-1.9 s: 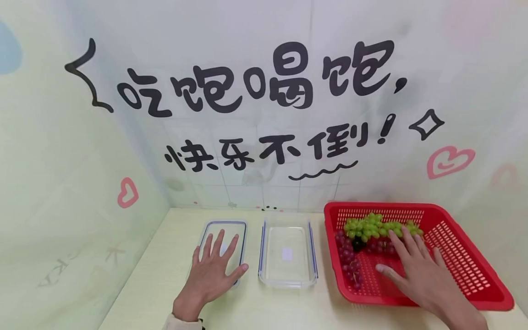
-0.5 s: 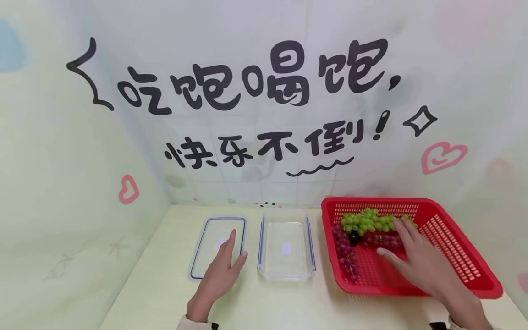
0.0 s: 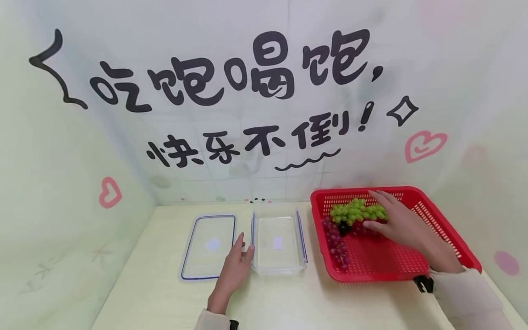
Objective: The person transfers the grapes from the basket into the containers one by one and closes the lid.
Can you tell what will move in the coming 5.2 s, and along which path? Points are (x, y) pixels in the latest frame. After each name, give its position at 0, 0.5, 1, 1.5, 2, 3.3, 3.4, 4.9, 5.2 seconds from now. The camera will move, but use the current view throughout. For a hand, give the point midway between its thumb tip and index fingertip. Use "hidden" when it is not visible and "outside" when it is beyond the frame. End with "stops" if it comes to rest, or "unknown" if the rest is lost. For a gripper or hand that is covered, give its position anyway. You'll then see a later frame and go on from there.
bunch of green grapes: (347, 212) (347, 212) (346, 213) (346, 214) (347, 213) (321, 192) (317, 193) (269, 217) (266, 225)
right hand: (357, 210) (342, 211) (337, 214) (336, 216) (340, 214) (313, 192) (309, 194) (261, 216) (260, 222)

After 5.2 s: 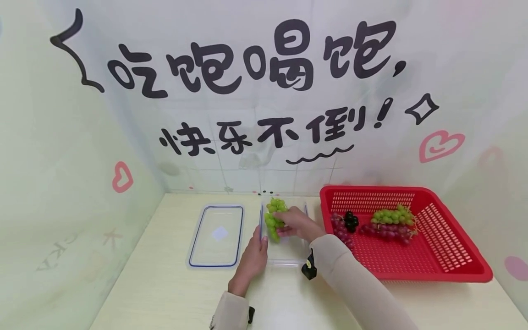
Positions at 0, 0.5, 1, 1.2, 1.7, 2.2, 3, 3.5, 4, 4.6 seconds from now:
small bunch of black grapes: (351, 221) (351, 221) (351, 221) (351, 221) (351, 221) (351, 221) (351, 221) (351, 222) (352, 221) (355, 207)
right hand: (269, 216) (269, 220) (279, 211) (284, 205) (313, 195) (338, 199) (341, 209) (337, 214) (341, 211) (346, 198)

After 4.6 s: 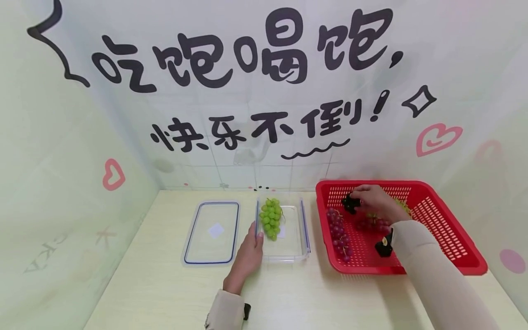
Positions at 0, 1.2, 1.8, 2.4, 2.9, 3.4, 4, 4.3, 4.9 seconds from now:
small bunch of black grapes: (351, 203) (315, 189) (292, 200) (286, 207) (288, 215) stops
right hand: (343, 194) (309, 180) (286, 191) (278, 199) (279, 193) (313, 178) (328, 207) (327, 217) (324, 224)

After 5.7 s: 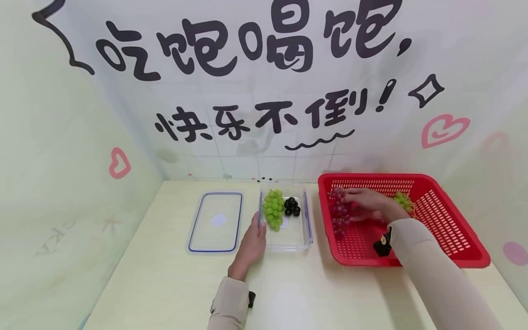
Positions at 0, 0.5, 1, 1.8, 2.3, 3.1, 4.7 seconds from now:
bunch of red grapes: (340, 214) (341, 201) (345, 187) (321, 188) (302, 200) (292, 217) (290, 224)
right hand: (334, 195) (337, 187) (342, 171) (318, 173) (298, 184) (286, 200) (298, 194)

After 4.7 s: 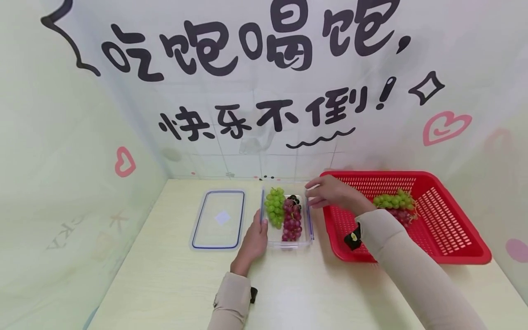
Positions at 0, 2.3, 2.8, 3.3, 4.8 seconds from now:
bunch of green grapes: (394, 201) hidden (388, 202) (388, 202) (363, 171)

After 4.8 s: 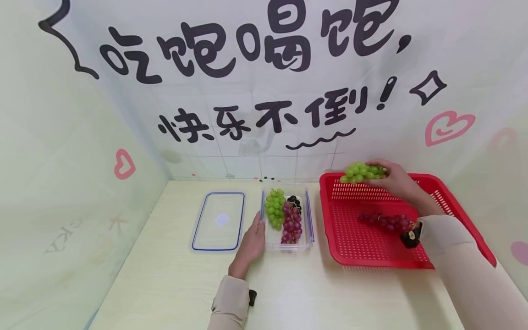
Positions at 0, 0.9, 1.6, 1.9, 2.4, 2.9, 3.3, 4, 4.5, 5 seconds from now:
bunch of green grapes: (363, 172) (317, 184) (283, 212) (281, 218) (278, 222) stops
right hand: (355, 173) (309, 184) (279, 206) (275, 215) (273, 218) (279, 200) (301, 187) (341, 187) (358, 201) (369, 210)

